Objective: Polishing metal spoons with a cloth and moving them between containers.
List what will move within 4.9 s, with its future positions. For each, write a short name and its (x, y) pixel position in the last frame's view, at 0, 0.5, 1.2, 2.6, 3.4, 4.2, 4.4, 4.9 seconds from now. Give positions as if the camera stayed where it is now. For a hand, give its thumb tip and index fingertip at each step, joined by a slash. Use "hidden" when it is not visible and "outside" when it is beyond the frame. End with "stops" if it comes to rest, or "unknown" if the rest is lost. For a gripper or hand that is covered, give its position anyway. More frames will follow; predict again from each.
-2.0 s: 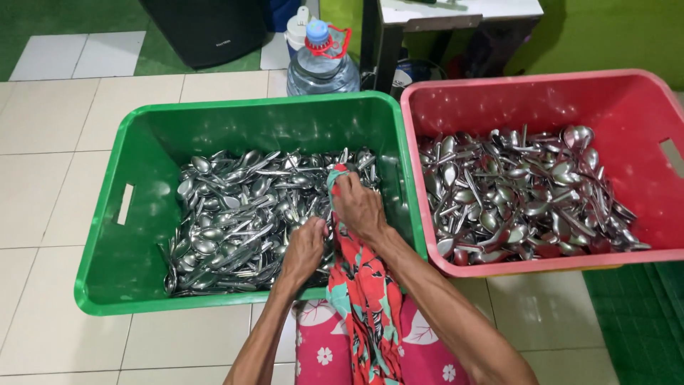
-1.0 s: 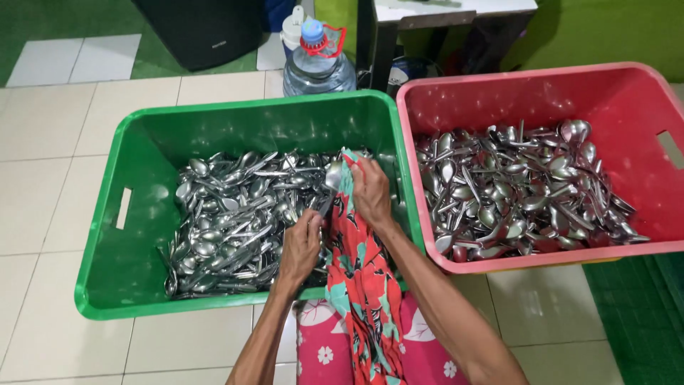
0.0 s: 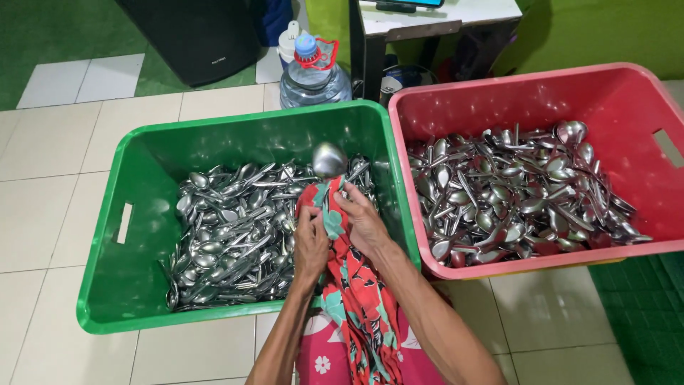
red and teal floral cloth: (353, 278) (360, 282) (352, 296) (350, 294) (363, 286) (355, 304) (357, 305) (355, 298)
large round steel ladle: (326, 180) (348, 178) (304, 213) (313, 235) (313, 221) (290, 203) (308, 214) (292, 213)
left hand: (317, 214)/(324, 217) (342, 226)/(346, 226) (314, 217)/(303, 208) (318, 222)/(330, 259) (285, 224)/(289, 238) (286, 196)/(299, 206) (307, 210)/(315, 219) (290, 211)/(301, 221)
right hand: (337, 195)/(336, 183) (354, 180)/(352, 183) (309, 235)/(297, 220) (314, 201)/(311, 197) (358, 182)/(356, 171) (325, 220)/(320, 221) (323, 218)/(318, 203) (329, 199)/(322, 207)

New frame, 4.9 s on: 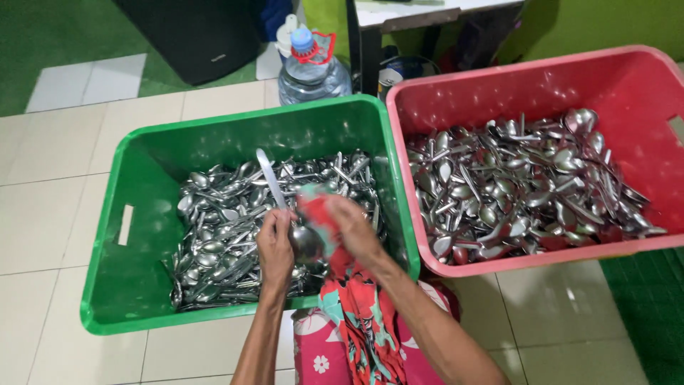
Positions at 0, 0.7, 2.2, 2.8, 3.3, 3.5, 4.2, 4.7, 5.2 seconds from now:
red and teal floral cloth: (353, 299) (359, 327) (352, 320) (360, 301) (363, 285) (359, 286) (362, 285) (360, 292) (359, 299)
large round steel ladle: (289, 214) hidden (554, 167) stops
steel soup spoon: hidden hidden (322, 184) (316, 216) (330, 219) (315, 206) (336, 217) (321, 220) (300, 195)
left hand: (285, 213)/(296, 222) (352, 141)/(366, 136) (325, 196)/(330, 188) (315, 224)/(322, 221) (317, 227)/(323, 224) (305, 222)/(308, 218) (338, 232)/(333, 217) (315, 225)/(325, 235) (285, 214)/(287, 211)
right hand: (324, 199)/(318, 207) (303, 276)/(307, 271) (300, 289)/(310, 289) (330, 213)/(332, 205) (350, 183)/(355, 176) (332, 191)/(338, 179) (348, 184)/(355, 189) (330, 191)/(328, 189) (320, 217)/(324, 217)

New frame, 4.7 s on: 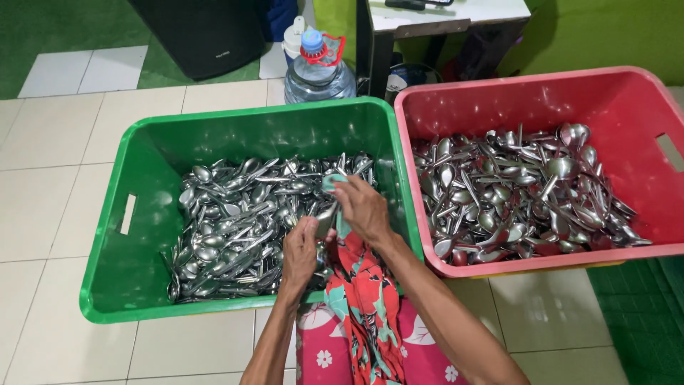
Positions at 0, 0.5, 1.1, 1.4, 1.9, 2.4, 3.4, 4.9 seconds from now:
red and teal floral cloth: (361, 289) (360, 296) (356, 298) (359, 315) (359, 313) (357, 304) (359, 294) (362, 316)
steel soup spoon: (326, 216) (306, 192) (303, 220) (302, 209) (294, 217) (316, 194) (330, 196) hidden
left hand: (321, 221)/(329, 231) (292, 209)/(292, 206) (300, 208)/(306, 195) (289, 194)/(314, 190) (279, 200)/(289, 196) (313, 208)/(327, 206) (318, 212)/(324, 198) (339, 187)/(337, 182)
right hand: (336, 188)/(334, 187) (324, 213)/(328, 214) (318, 209)/(308, 190) (304, 231)/(303, 228) (315, 246)/(318, 243) (318, 218)/(309, 205) (343, 193)/(343, 197) (330, 279)/(300, 271)

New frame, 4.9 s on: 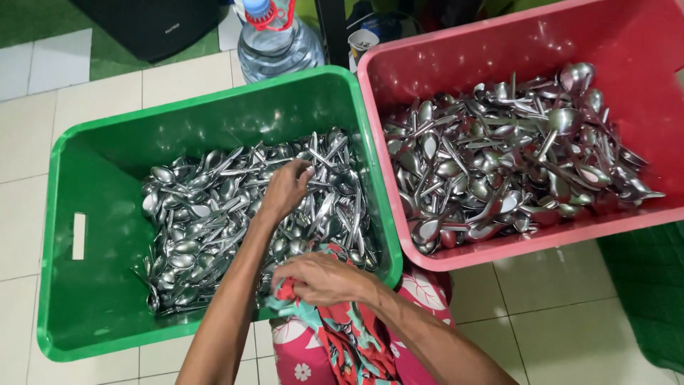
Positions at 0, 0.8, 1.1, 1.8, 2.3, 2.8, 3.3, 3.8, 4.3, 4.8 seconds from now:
red and teal floral cloth: (342, 321) (335, 313) (339, 291) (346, 280) (344, 281) (343, 275) (338, 286) (344, 284) (331, 276) (328, 289)
steel soup spoon: hidden (282, 177) (287, 182) (301, 201) (298, 190) (284, 183) (291, 183) (298, 195) (295, 171) (259, 181)
left hand: (311, 173)/(310, 167) (281, 188)/(280, 182) (279, 208)/(291, 219) (298, 211)/(306, 225) (293, 210)/(305, 224) (277, 213)/(291, 211) (281, 209)/(295, 212) (291, 213)/(298, 219) (283, 212)/(284, 187) (261, 176)/(261, 159)
right hand: (304, 286)/(271, 280) (285, 251)/(291, 235) (318, 186)/(315, 178) (312, 177)/(307, 179) (311, 170)/(305, 160) (333, 156)/(327, 147) (301, 178)/(292, 168) (309, 169)/(308, 171) (314, 154)/(314, 147) (269, 202)/(277, 214)

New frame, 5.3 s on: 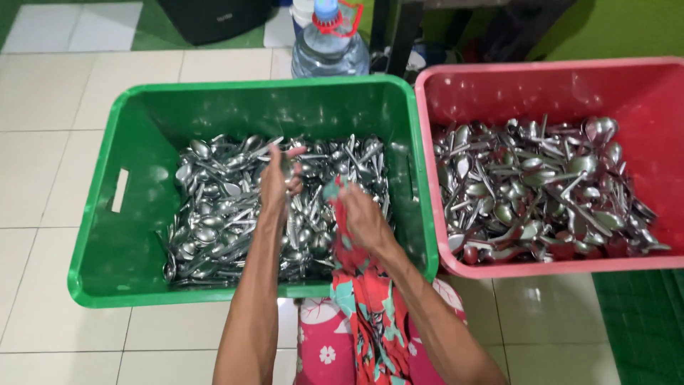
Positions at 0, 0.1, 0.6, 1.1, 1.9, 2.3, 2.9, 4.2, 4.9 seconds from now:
red and teal floral cloth: (366, 294) (363, 285) (365, 316) (365, 285) (362, 297) (362, 289) (367, 291) (365, 290) (366, 264)
steel soup spoon: (289, 180) (302, 184) (297, 187) (305, 187) (309, 190) (325, 165) (322, 163) hidden (541, 143)
left hand: (270, 145)/(300, 150) (290, 150)/(320, 158) (281, 156)/(299, 163) (291, 155)/(300, 158) (298, 162)/(303, 169) (330, 170)/(343, 172) (326, 168)/(334, 195) (366, 151)/(366, 134) (338, 187)/(342, 180)
right hand: (339, 191)/(332, 203) (345, 187)/(332, 174) (322, 227)/(310, 223) (370, 185)/(363, 180) (329, 224)/(331, 224) (344, 201)/(337, 204) (365, 192)/(356, 165) (357, 198)/(352, 189) (372, 179)/(357, 164)

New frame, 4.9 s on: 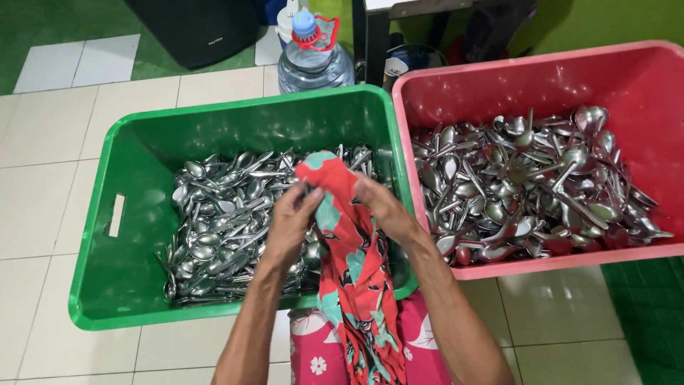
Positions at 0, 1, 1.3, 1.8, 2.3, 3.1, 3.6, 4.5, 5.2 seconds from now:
red and teal floral cloth: (351, 267) (376, 262) (375, 246) (376, 258) (360, 280) (360, 284) (363, 271) (358, 282) (351, 290)
steel soup spoon: hidden hidden hidden (304, 190) (331, 204) (327, 200) (328, 183) (314, 198) (302, 207)
left hand: (318, 195)/(323, 188) (316, 205)/(318, 198) (328, 205)/(331, 200) (310, 204)/(306, 205) (324, 213)/(333, 222) (316, 204)/(324, 210) (314, 204)/(325, 213) (308, 186)/(316, 180) (295, 190)/(308, 180)
right hand: (348, 184)/(335, 171) (418, 173)/(411, 166) (408, 167)/(403, 154) (414, 164)/(408, 156) (347, 188)/(342, 172) (336, 194)/(338, 181) (372, 168)/(370, 169) (328, 219)/(334, 219) (316, 211)/(309, 192)

